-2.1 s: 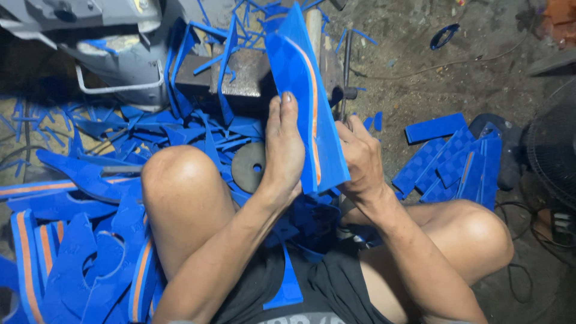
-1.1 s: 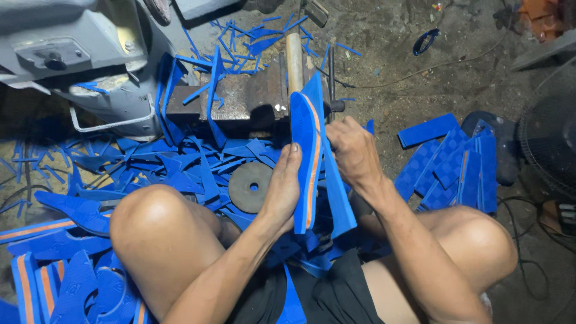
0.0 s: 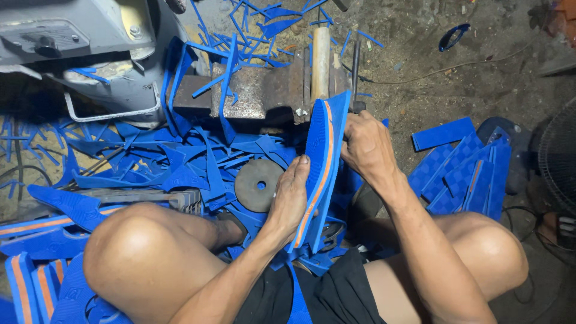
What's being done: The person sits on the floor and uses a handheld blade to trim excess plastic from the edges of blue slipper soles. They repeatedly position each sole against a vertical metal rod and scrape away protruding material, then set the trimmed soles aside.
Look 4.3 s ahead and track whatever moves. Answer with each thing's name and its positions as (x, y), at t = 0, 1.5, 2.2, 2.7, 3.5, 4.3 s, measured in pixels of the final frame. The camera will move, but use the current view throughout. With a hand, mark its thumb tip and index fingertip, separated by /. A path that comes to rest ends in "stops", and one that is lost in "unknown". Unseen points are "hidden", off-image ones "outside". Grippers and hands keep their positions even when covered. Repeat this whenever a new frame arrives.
blue foam sole with orange stripe: (320, 171) (339, 192) (309, 124) (311, 116) (300, 121) (325, 168)
blue-handled knife: (347, 140) (387, 154) (378, 185) (372, 190) (368, 211) (355, 163)
left hand: (303, 159)/(312, 158) (337, 156)/(335, 161) (296, 149)/(316, 136) (279, 127)/(291, 108) (272, 120)/(291, 105) (306, 171)/(312, 178)
right hand: (332, 137)/(337, 134) (366, 155)/(357, 134) (380, 139)/(366, 153) (336, 193)/(354, 175) (360, 205)/(352, 191) (352, 163)/(355, 157)

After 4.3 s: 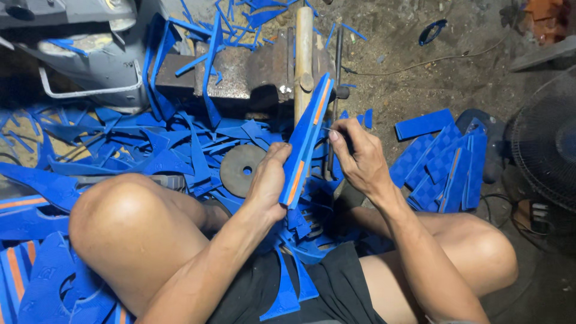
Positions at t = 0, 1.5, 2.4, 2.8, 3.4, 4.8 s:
blue foam sole with orange stripe: (307, 142) (306, 140) (328, 125) (344, 127) (358, 126) (338, 115)
blue-handled knife: (335, 134) hidden (338, 200) (353, 208) (361, 215) (418, 158)
left hand: (288, 145)/(295, 152) (285, 146)/(296, 154) (297, 134)/(306, 144) (305, 133)/(317, 141) (312, 132)/(320, 134) (287, 129)/(316, 129)
right hand: (332, 134)/(335, 129) (315, 135)/(309, 131) (317, 153)/(314, 168) (326, 165)/(327, 181) (330, 175)/(334, 190) (442, 108)/(437, 104)

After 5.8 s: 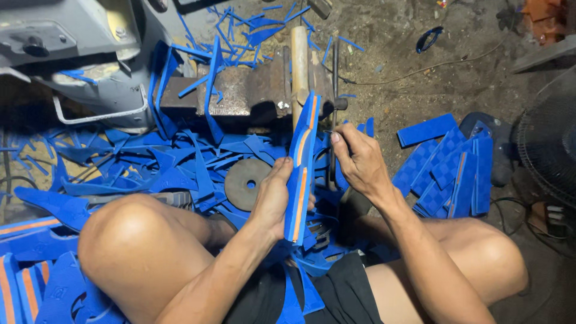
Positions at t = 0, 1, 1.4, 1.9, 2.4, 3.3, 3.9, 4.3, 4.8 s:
blue foam sole with orange stripe: (302, 167) (302, 169) (302, 170) (306, 162) (322, 154) (337, 146) (315, 127) (301, 126) (305, 142)
blue-handled knife: (339, 162) hidden hidden (328, 196) (349, 217) (372, 239) (353, 196) (357, 187) (393, 138)
half-moon blue foam offcut: hidden hidden hidden hidden hidden (321, 205) (337, 157) (348, 138) (392, 95)
left hand: (289, 158)/(301, 167) (285, 160)/(299, 167) (284, 161)/(299, 168) (287, 154)/(303, 163) (300, 151)/(315, 150) (305, 157)/(308, 139) (310, 151)/(294, 130) (309, 145)/(294, 132) (309, 164)/(288, 141)
right hand: (334, 136)/(335, 136) (318, 137)/(321, 139) (315, 143)/(314, 144) (316, 152)/(306, 161) (322, 174)/(326, 190) (340, 202)/(345, 216) (334, 171)/(334, 164) (354, 143)/(342, 147) (386, 98)/(381, 102)

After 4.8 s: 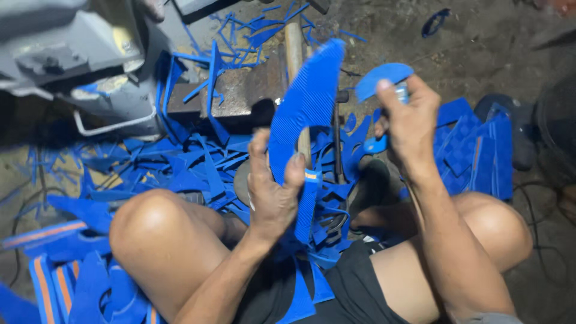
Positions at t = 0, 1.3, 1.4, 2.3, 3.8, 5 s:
blue foam sole with orange stripe: (295, 131) (302, 169) (302, 169) (316, 185) (249, 101) (249, 114)
blue-handled knife: (387, 121) (315, 146) (315, 144) (333, 128) (367, 125) (308, 188)
left hand: (301, 152)/(279, 131) (278, 122)/(295, 126) (276, 123)/(294, 128) (298, 138)/(316, 137) (254, 126)/(269, 97) (234, 110)/(247, 110)
right hand: (377, 82)/(373, 87) (322, 155)/(316, 136) (327, 156)/(321, 130) (328, 123)/(338, 116) (358, 106)/(344, 106) (312, 192)/(301, 171)

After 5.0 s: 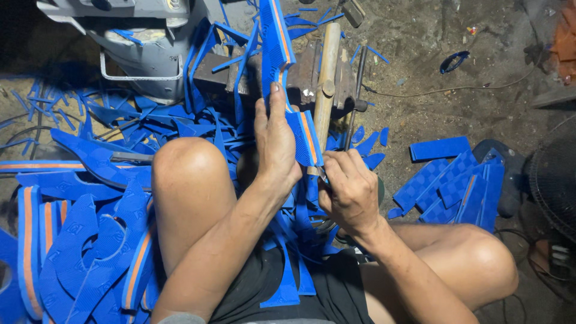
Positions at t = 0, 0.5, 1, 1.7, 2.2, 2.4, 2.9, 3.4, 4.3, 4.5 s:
blue foam sole with orange stripe: (284, 95) (300, 98) (320, 104) (281, 95) (320, 119) (325, 120) (258, 75) (257, 76) (321, 157) (321, 160)
blue-handled knife: (324, 177) (329, 169) (337, 168) (348, 167) (345, 171) (348, 174) (373, 148) (352, 150) (336, 159) (336, 160)
left hand: (272, 86)/(280, 91) (291, 95)/(300, 101) (310, 112)/(322, 116) (276, 97)/(289, 112) (305, 114)/(313, 127) (313, 121)/(323, 132) (270, 96)/(263, 84) (276, 101)/(246, 97) (308, 97)/(321, 112) (309, 102)/(321, 115)
right hand: (326, 182)/(323, 159) (328, 176)/(329, 158) (330, 148)/(338, 141) (335, 156)/(344, 144) (319, 191)/(315, 155) (321, 201)/(319, 146) (370, 134)/(360, 142) (324, 150)/(330, 149) (343, 168)/(341, 141) (342, 168)/(341, 143)

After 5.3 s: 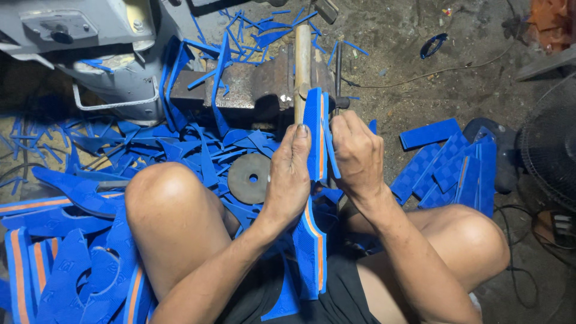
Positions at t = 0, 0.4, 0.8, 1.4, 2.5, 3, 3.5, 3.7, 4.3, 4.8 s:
blue foam sole with orange stripe: (312, 191) (318, 199) (299, 202) (248, 104) (253, 108) (273, 116) (301, 141) (274, 128) (333, 136) (310, 165)
blue-handled knife: hidden hidden (374, 123) (320, 177) (301, 188) (322, 168) (343, 147) (351, 139) (386, 127) (343, 145)
left hand: (304, 129)/(317, 138) (315, 146)/(327, 152) (321, 138)/(329, 149) (233, 101)/(234, 97) (237, 100)/(247, 91) (261, 111)/(269, 104) (292, 126)/(303, 128) (255, 119)/(264, 117) (308, 146)/(300, 126) (304, 135)/(321, 144)
right hand: (326, 131)/(338, 133) (343, 112)/(349, 112) (360, 115)/(341, 115) (295, 181)/(310, 161) (307, 187)/(301, 175) (301, 164)/(304, 155) (321, 135)/(322, 130) (332, 142)/(324, 127) (354, 132)/(351, 118) (347, 150)/(342, 130)

